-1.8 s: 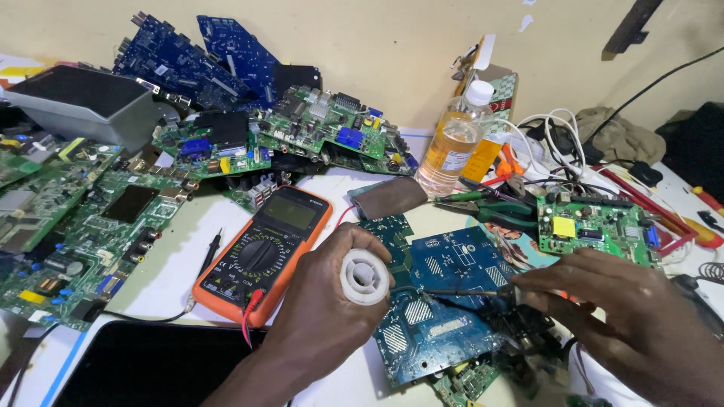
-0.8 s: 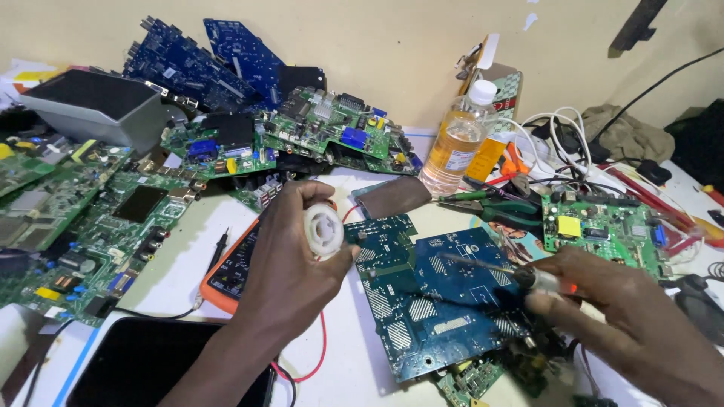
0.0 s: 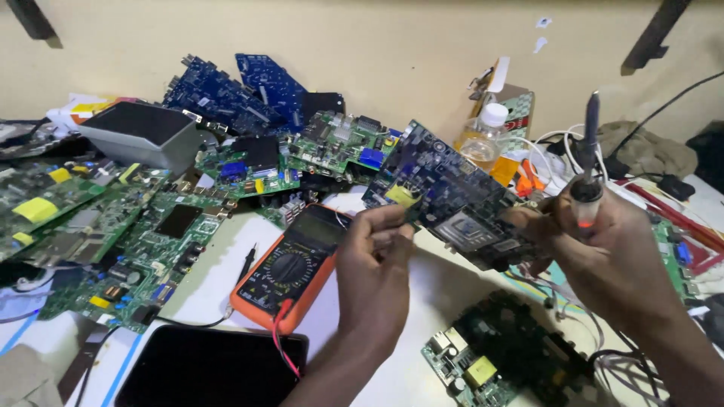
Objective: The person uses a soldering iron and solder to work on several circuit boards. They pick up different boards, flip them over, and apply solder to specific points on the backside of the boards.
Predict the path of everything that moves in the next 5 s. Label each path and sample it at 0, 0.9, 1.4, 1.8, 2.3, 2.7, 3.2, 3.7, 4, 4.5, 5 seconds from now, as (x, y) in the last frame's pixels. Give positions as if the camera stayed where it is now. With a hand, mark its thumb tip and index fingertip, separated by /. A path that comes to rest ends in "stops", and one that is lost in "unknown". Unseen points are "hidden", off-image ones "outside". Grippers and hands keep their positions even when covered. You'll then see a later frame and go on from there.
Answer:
blue circuit board with white markings: (455, 198) (401, 274) (402, 283) (396, 284) stops
soldering iron: (586, 188) (461, 281) (455, 272) (451, 267) (452, 262) (452, 251) (451, 246) stops
left hand: (408, 228)/(404, 211) (377, 279)/(326, 275) (390, 271)/(340, 279) (391, 269)/(344, 271) stops
right hand: (514, 221)/(572, 238) (481, 284)/(468, 287) (470, 272)/(457, 275) (467, 268)/(455, 270) (469, 261)/(456, 267) (466, 249)/(453, 248) (467, 248)/(458, 239) (464, 247)/(457, 238) (466, 246)/(457, 243) (465, 246)/(457, 236) (466, 244)/(456, 233)

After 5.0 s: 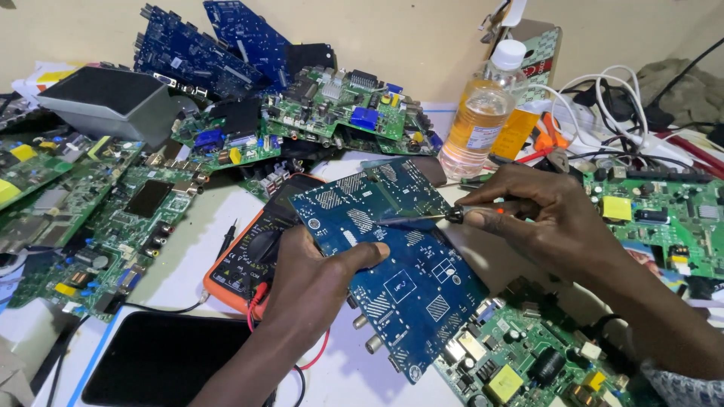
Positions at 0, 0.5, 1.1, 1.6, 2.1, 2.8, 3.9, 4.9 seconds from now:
blue circuit board with white markings: (387, 260) (385, 262) (386, 263) (385, 265) (403, 254) (391, 264) (385, 262) (382, 257)
soldering iron: (455, 215) (456, 217) (457, 216) (457, 218) (469, 216) (464, 218) (460, 220) (451, 220)
left hand: (383, 245)/(328, 247) (378, 239)/(326, 250) (381, 241)/(324, 251) (377, 239)/(333, 251) (353, 268)/(346, 264) (369, 240)/(379, 235) (335, 214)/(347, 208) (348, 247)/(348, 252)

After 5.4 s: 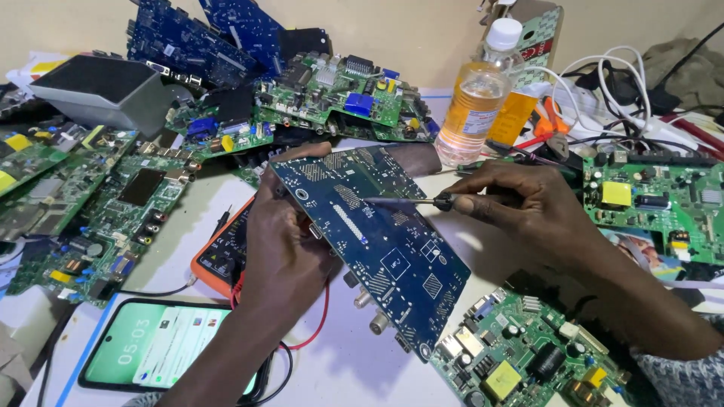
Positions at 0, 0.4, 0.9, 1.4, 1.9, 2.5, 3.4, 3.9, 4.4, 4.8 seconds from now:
left hand: (327, 204)/(322, 149) (349, 202)/(333, 156) (324, 199)/(324, 161) (310, 187)/(315, 155) (339, 213)/(296, 240) (358, 221)/(290, 229) (356, 212)/(293, 225) (352, 230)/(304, 225) (358, 233)/(355, 203) (330, 211)/(340, 201)
right hand: (460, 204)/(448, 191) (462, 207)/(451, 195) (460, 211)/(450, 202) (455, 212)/(449, 205) (458, 211)/(455, 206) (454, 210)/(449, 201) (452, 206)/(442, 194) (453, 207)/(445, 196) (467, 207)/(460, 202) (469, 207)/(464, 198)

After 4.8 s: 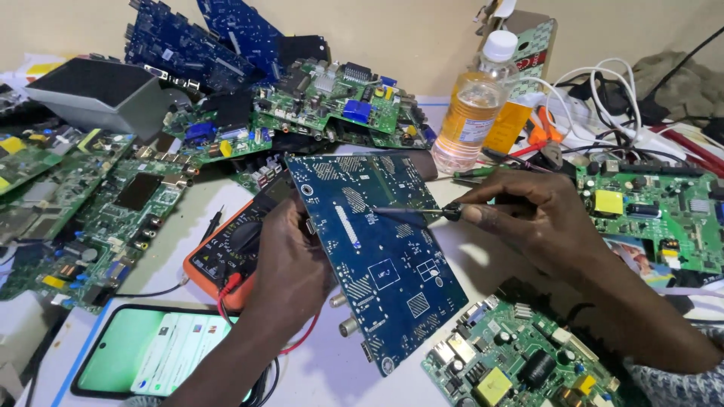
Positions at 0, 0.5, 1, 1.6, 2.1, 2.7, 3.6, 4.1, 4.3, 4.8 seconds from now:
blue circuit board with white markings: (378, 253) (374, 252) (367, 250) (369, 242) (329, 247) (347, 248) stops
soldering iron: (452, 211) (445, 214) (440, 216) (468, 194) (484, 181) (539, 174) (513, 222) (513, 224) (515, 225) (562, 184)
tiny blue electronic component: hidden hidden hidden hidden hidden (386, 168) (434, 201) (436, 201) (439, 203) (491, 185)
left hand: (329, 216)/(339, 206) (357, 231)/(352, 200) (339, 240)/(343, 192) (294, 250)/(286, 251) (257, 221)/(230, 223) (379, 188)/(377, 157) (430, 213)/(427, 194) (430, 213)/(426, 193) (436, 215)/(430, 195) (482, 198)/(479, 184)
right hand: (466, 213)/(462, 204) (459, 220)/(455, 209) (454, 221)/(449, 210) (486, 201)/(480, 186) (504, 188)/(493, 188) (562, 179)/(546, 185) (533, 220)/(516, 231) (533, 220)/(517, 234) (534, 220)/(517, 236) (585, 188)/(568, 208)

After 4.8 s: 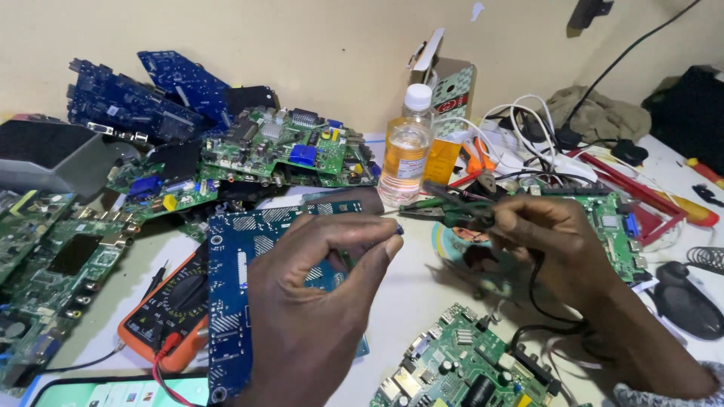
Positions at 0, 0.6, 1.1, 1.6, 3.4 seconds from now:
soldering iron: (481, 215) (485, 215) (455, 239) (452, 243) hidden
tiny blue electronic component: (399, 230) (385, 258) (359, 223) (365, 228) hidden
left hand: (393, 241)/(389, 229) (390, 268)/(394, 251) (351, 236)/(350, 218) (364, 240)/(357, 225) (404, 337)/(434, 319)
right hand: (499, 218)/(490, 235) (496, 225)/(493, 212) (455, 257)/(473, 238) (448, 261)/(466, 239) unknown

